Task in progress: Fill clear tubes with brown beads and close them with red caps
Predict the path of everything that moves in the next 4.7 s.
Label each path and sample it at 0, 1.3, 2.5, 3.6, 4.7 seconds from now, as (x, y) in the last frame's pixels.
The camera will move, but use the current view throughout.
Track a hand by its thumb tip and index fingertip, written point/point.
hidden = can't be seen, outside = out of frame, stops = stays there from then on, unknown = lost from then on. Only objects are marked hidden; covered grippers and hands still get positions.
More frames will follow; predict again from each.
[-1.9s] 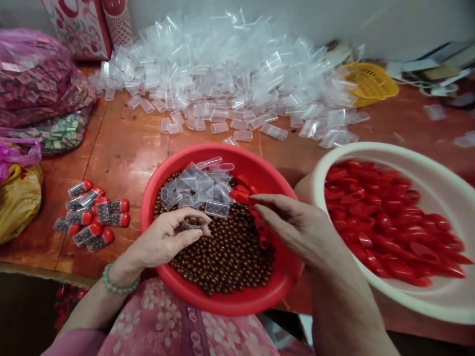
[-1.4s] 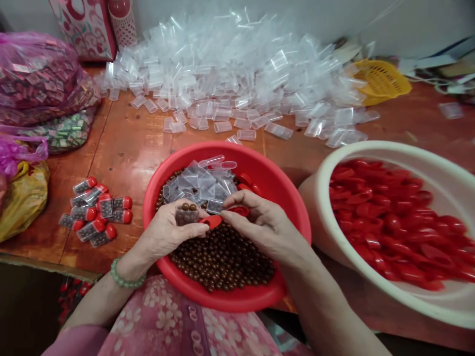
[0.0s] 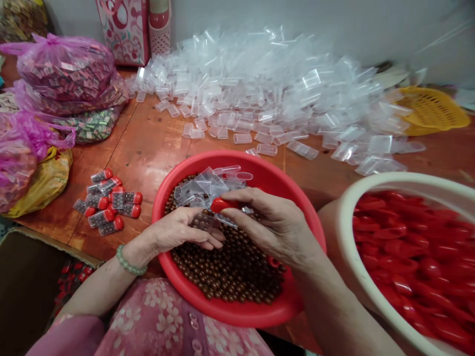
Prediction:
clear tube of brown beads: (206, 221) (192, 216) (169, 209) hidden (99, 203)
red cap: (220, 206) (198, 204) (176, 199) (161, 220) (110, 197)
left hand: (217, 242)/(224, 227) (219, 232)/(213, 229) (205, 215)/(203, 224) unknown
right hand: (225, 211)/(221, 201) (210, 208)/(207, 203) (187, 223)/(191, 195) (186, 232)/(175, 208) (196, 215)/(196, 212)

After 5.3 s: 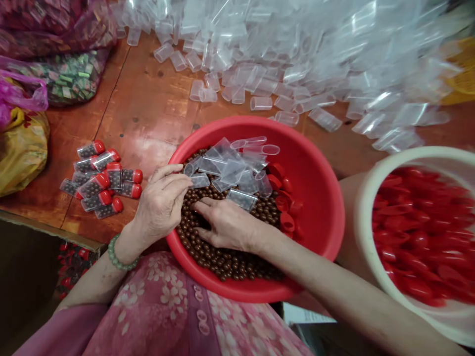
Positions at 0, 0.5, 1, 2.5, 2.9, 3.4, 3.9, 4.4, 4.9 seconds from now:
clear tube of brown beads: (206, 209) (208, 232) (216, 220) (214, 198) (213, 196) (216, 199) (216, 199) (220, 197) (217, 192)
red cap: hidden hidden hidden (238, 205) (232, 205) (244, 200) (241, 183) (246, 180) (247, 184)
left hand: (183, 189)/(195, 187) (200, 232)/(221, 221) (221, 228)/(230, 222) (230, 207)/(232, 195) (225, 205)/(227, 184) (226, 208)/(230, 197) (228, 211)/(232, 207) (228, 209)/(231, 208) (227, 205)/(230, 203)
right hand: (198, 227)/(196, 219) (211, 232)/(201, 224) (235, 226)/(223, 217) (266, 214)/(259, 206) (235, 215)/(227, 186) (242, 203)/(246, 200) (240, 189)/(247, 183) (241, 186)/(250, 178) (245, 189)/(254, 182)

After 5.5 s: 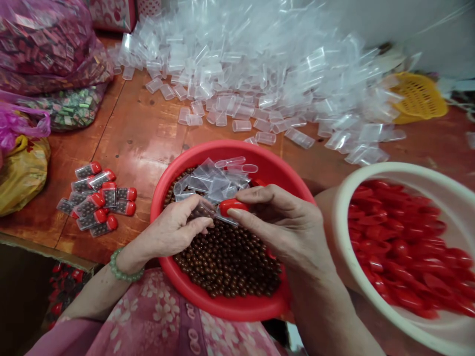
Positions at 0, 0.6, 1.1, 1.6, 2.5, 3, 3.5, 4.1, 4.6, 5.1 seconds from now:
clear tube of brown beads: (203, 211) (202, 219) (201, 220) (198, 214) (194, 208) (198, 214) (215, 203) (215, 203) (224, 204) (200, 216)
red cap: (233, 208) (226, 203) (225, 203) (210, 199) (197, 197) (199, 197) (225, 187) (227, 183) (236, 185) (208, 197)
left hand: (212, 222)/(216, 219) (208, 244)/(220, 221) (201, 234)/(220, 218) (205, 227)/(215, 213) (203, 214)/(214, 203) (206, 207)/(216, 201) (186, 185)/(198, 179) (212, 183)/(233, 195) (228, 161)/(250, 190) unknown
right hand: (229, 211)/(238, 204) (223, 206)/(234, 198) (222, 205)/(234, 198) (211, 200)/(218, 196) (201, 205)/(202, 192) (185, 220)/(197, 188) (202, 204)/(238, 171) (195, 209)/(226, 174) (202, 207)/(232, 177) (203, 222)/(218, 181)

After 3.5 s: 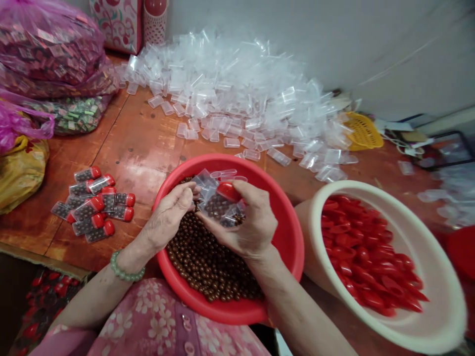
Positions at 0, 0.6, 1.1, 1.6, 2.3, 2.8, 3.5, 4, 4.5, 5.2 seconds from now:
clear tube of brown beads: (218, 207) (218, 207) (225, 207) (204, 217) (156, 228) (134, 232) stops
red cap: (229, 192) (228, 189) (234, 191) (210, 199) hidden hidden hidden (144, 224) stops
clear tube of brown beads: hidden hidden hidden hidden hidden hidden (187, 228) (209, 236) (207, 225) (209, 224)
left hand: (192, 189)/(200, 186) (218, 188)/(234, 200) (229, 170)/(248, 196) unknown
right hand: (204, 208)/(240, 178) (199, 213)/(229, 180) (205, 211)/(235, 183) (206, 225)/(224, 185) (191, 213)/(190, 208) (195, 212)/(189, 215) (187, 245)/(178, 228) (219, 241)/(204, 232) (278, 242)/(270, 247) (264, 247)/(256, 256)

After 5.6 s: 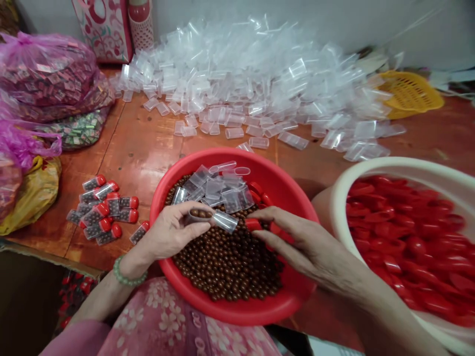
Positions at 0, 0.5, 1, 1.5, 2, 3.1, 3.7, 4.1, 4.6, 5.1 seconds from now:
clear tube of brown beads: (199, 217) (197, 217) (193, 214) (196, 214) (199, 216) (197, 215) (195, 211) (195, 212) (189, 212) (188, 216)
red cap: (253, 225) (223, 196) (218, 192) (200, 203) (209, 207) (204, 207) (223, 214) (200, 197) (191, 194) (191, 199)
left hand: (215, 232)/(219, 222) (214, 230)/(211, 209) (202, 241)/(210, 202) (207, 229)/(217, 214) (212, 225)/(213, 221) (209, 224)/(212, 220) (208, 221)/(210, 215) (206, 230)/(211, 211) (187, 194)/(201, 211) (188, 188)/(202, 211)
right hand: (254, 231)/(245, 225) (227, 202)/(219, 183) (221, 197)/(216, 186) (207, 203)/(199, 200) (222, 213)/(210, 211) (216, 213)/(204, 212) (231, 216)/(219, 215) (210, 197)/(202, 189) (198, 198)/(195, 198) (196, 203)/(193, 204)

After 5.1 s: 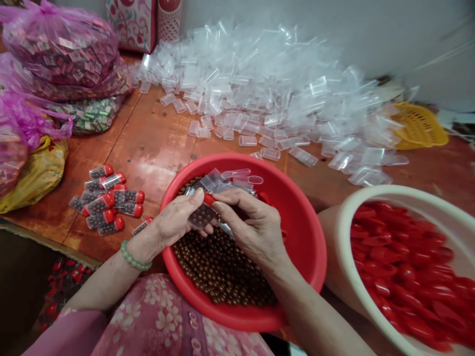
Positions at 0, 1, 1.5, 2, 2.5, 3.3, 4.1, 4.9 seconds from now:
clear tube of brown beads: (202, 216) (197, 216) (198, 216) (198, 218) (195, 220) (189, 215) (210, 230) (245, 189)
red cap: (209, 199) (204, 206) (210, 203) (203, 203) (197, 202) (188, 200) (208, 214) (273, 175)
left hand: (206, 187)/(216, 212) (205, 196)/(214, 207) (198, 181)/(226, 203) (200, 182)/(226, 195) (202, 187)/(217, 198) (184, 182)/(202, 192) (205, 196)/(225, 198) (178, 182)/(205, 193)
right hand: (214, 203)/(210, 204) (202, 220)/(200, 204) (205, 213)/(207, 191) (183, 223)/(195, 188) (184, 225)/(190, 191) (184, 223)/(181, 188) (206, 237)/(206, 207) (250, 188)/(257, 176)

